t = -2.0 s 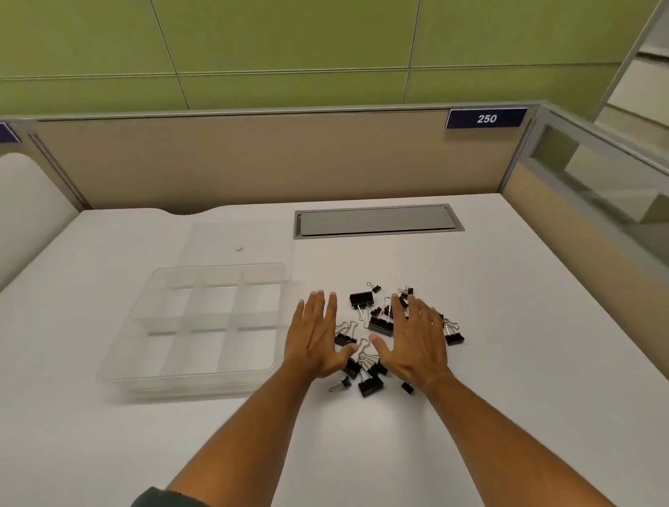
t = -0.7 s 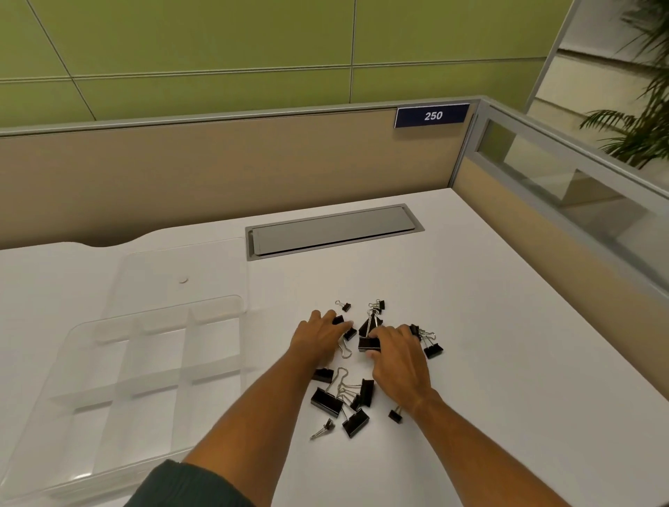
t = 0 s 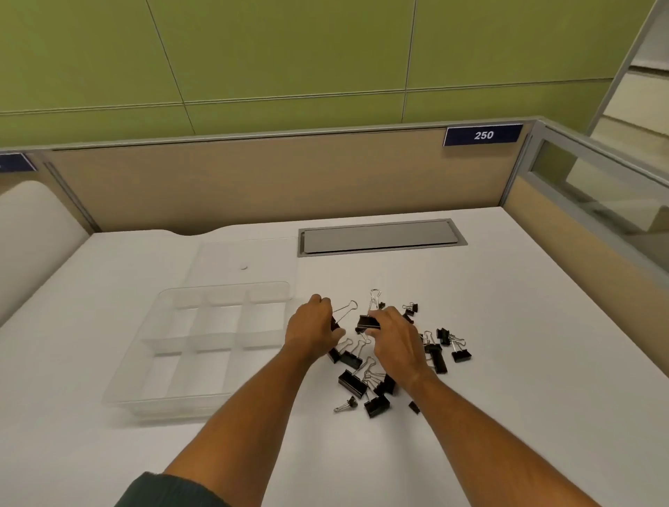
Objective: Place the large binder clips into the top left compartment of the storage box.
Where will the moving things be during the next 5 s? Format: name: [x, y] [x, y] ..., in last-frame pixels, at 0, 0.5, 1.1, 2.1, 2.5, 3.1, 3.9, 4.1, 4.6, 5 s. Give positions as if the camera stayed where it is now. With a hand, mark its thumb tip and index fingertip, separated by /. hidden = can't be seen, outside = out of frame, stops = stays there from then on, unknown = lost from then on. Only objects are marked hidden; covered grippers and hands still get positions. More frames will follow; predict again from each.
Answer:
large black binder clip: [334, 323] [270, 319] [171, 319] [175, 330] stops
large black binder clip: [368, 323] [313, 314] [228, 312] [196, 311] [172, 323] [177, 325] [184, 326] stops
left hand: [343, 327]/[327, 313] [278, 319]/[258, 315] [176, 316]/[162, 310] [166, 312]/[156, 289] [139, 310]/[125, 286] [180, 313]/[170, 278] [309, 346]/[306, 300] [335, 361]/[335, 314] [355, 373]/[351, 330] [347, 377]/[346, 356]
right hand: [372, 333]/[369, 312] [312, 321]/[313, 308] [227, 321]/[233, 311] [192, 315]/[194, 307] [165, 323]/[170, 310] [192, 329]/[222, 294] [323, 355]/[366, 328] [355, 367]/[396, 343] [403, 383]/[427, 360] [402, 379]/[419, 365]

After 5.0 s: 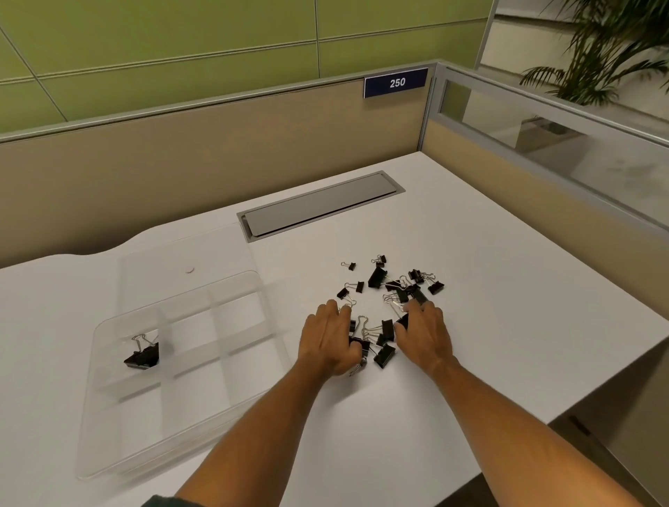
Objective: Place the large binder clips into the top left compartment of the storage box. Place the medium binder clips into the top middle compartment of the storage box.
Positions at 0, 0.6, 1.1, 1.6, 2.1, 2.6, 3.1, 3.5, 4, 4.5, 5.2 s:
large black binder clip: [360, 347] [362, 344] [326, 307] [235, 310] [123, 349] [116, 364] [90, 378] [90, 378] hidden hidden hidden
large black binder clip: [402, 322] [405, 314] [374, 294] [285, 290] [198, 317] [168, 329] [138, 347] [141, 353] stops
left hand: [354, 339]/[345, 321] [371, 343]/[353, 327] [330, 302]/[316, 289] [242, 305]/[231, 303] [136, 342]/[122, 357] [133, 353]/[110, 336] [107, 375]/[53, 340] [127, 364]/[82, 322] [222, 344]/[192, 298] [321, 329]/[298, 282] [365, 326]/[340, 279]
right hand: [399, 323]/[408, 307] [397, 315]/[411, 299] [362, 299]/[375, 283] [272, 298]/[283, 272] [180, 327]/[191, 307] [147, 340]/[159, 311] [113, 366]/[125, 331] [135, 356]/[156, 303] [238, 333]/[262, 285] [339, 320]/[363, 281] [394, 312]/[414, 279]

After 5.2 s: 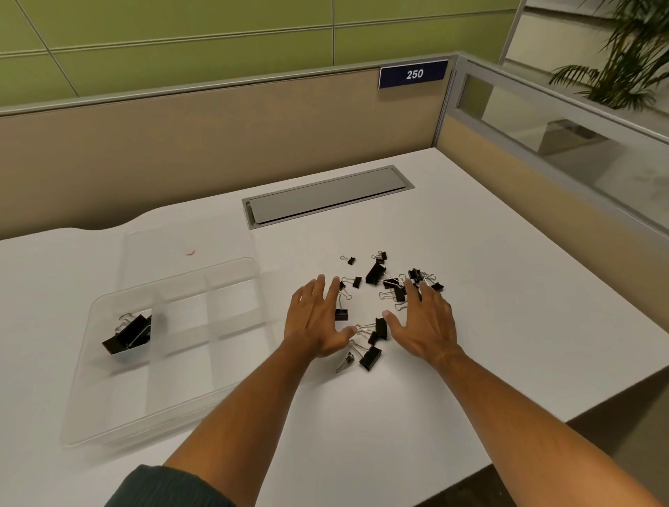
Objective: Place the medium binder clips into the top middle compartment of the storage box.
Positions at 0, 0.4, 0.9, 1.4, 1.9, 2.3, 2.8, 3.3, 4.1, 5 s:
large black binder clip: [375, 273] [375, 273] [373, 278] [327, 269] [242, 281] [168, 305] [120, 333] [138, 325] stops
left hand: [357, 322]/[336, 273] [357, 313]/[330, 265] [349, 307]/[326, 262] [302, 305]/[275, 255] [207, 323]/[169, 274] [136, 343]/[94, 297] [112, 351]/[66, 309] [129, 349]/[90, 301] [251, 333]/[227, 280] [336, 327]/[317, 292]
right hand: [387, 310]/[411, 278] [372, 290]/[382, 261] [366, 284]/[368, 270] [318, 277]/[323, 258] [225, 293]/[228, 277] [154, 323]/[148, 303] [131, 343]/[90, 326] [140, 339]/[137, 294] [263, 325]/[276, 281] [345, 330]/[353, 290]

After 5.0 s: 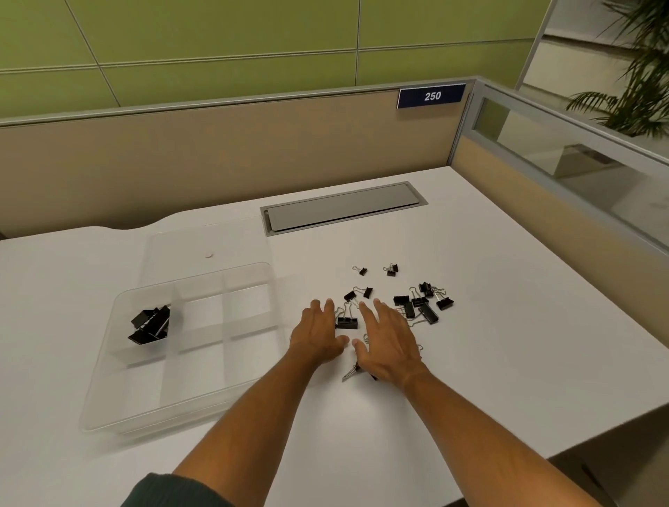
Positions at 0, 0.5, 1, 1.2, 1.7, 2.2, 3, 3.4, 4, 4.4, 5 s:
medium black binder clip: hidden [324, 321] [307, 310] [285, 303] [209, 306] hidden hidden [206, 322] stops
medium black binder clip: [347, 323] [345, 323] [344, 313] [331, 301] [273, 293] [259, 295] [211, 311] [211, 304] stops
left hand: [346, 335]/[329, 300] [318, 319]/[316, 312] [305, 312]/[299, 309] [286, 306]/[280, 302] [202, 307]/[196, 306] [210, 310]/[197, 301] [180, 325]/[150, 283] [183, 325]/[153, 282] [234, 322]/[211, 274] [303, 322]/[282, 271] [375, 340]/[359, 287]
right hand: [355, 338]/[364, 299] [344, 328]/[344, 313] [339, 314]/[343, 302] [319, 297]/[327, 282] [255, 292]/[261, 274] [237, 294]/[244, 278] [186, 319]/[193, 298] [185, 315]/[199, 286] [245, 321]/[271, 281] [319, 322]/[345, 284] [403, 339]/[423, 300]

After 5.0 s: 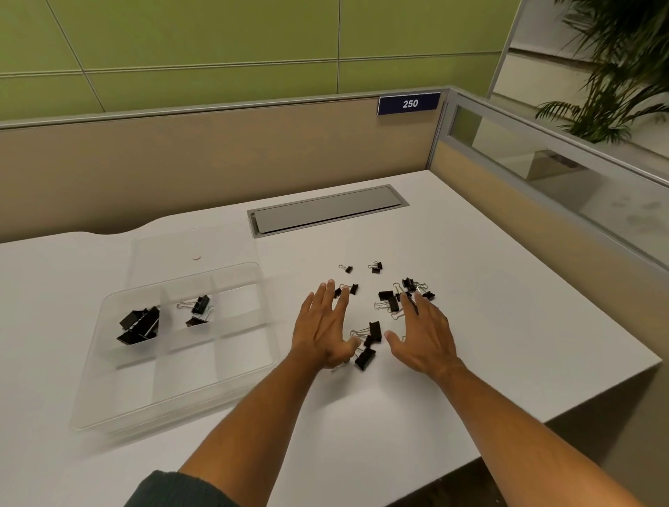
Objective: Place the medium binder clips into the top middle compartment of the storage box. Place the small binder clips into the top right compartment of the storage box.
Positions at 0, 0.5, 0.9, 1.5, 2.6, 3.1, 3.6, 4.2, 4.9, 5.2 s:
medium black binder clip: [365, 358] [365, 358] [365, 358] [367, 358] [227, 302] [199, 306] [210, 315] stops
medium black binder clip: [409, 313] [408, 318] [406, 322] [405, 320] [276, 289] [243, 296] [215, 301] hidden hidden hidden
left hand: [362, 332]/[346, 281] [361, 340]/[354, 293] [357, 342]/[350, 295] [367, 371]/[378, 345] [233, 309]/[224, 291] [202, 310]/[195, 293] [190, 321]/[167, 282] [184, 330]/[158, 287] [266, 328]/[248, 280] [313, 334]/[295, 283]
right hand: [388, 330]/[406, 292] [418, 331]/[413, 295] [415, 329]/[410, 322] [405, 325]/[407, 302] [266, 295]/[276, 286] [230, 301]/[241, 288] [205, 309]/[211, 288] [199, 315]/[211, 280] [282, 326]/[307, 287] [326, 333]/[347, 295]

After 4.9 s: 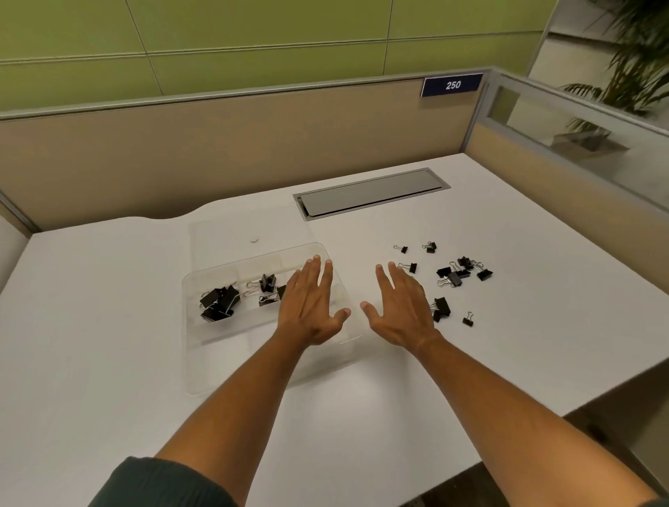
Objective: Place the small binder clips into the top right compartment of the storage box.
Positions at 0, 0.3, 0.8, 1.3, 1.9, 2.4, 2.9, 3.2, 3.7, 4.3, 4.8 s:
medium black binder clip: [442, 307] [440, 307] [438, 307] [430, 291] [378, 273] [309, 275] [253, 300] stops
left hand: [352, 302]/[330, 256] [396, 308]/[374, 260] [419, 313]/[395, 268] [410, 303]/[386, 259] [358, 295]/[328, 248] [288, 302]/[246, 257] [251, 309]/[209, 268] [263, 307]/[225, 264] [315, 301]/[286, 256] [392, 294]/[366, 249] [435, 297]/[411, 253]
right hand: [365, 300]/[383, 264] [405, 306]/[421, 271] [445, 317]/[439, 290] [437, 302]/[436, 276] [381, 284]/[382, 260] [307, 289]/[305, 270] [275, 297]/[265, 269] [282, 290]/[283, 262] [332, 297]/[346, 263] [404, 293]/[420, 261] [448, 292]/[461, 265]

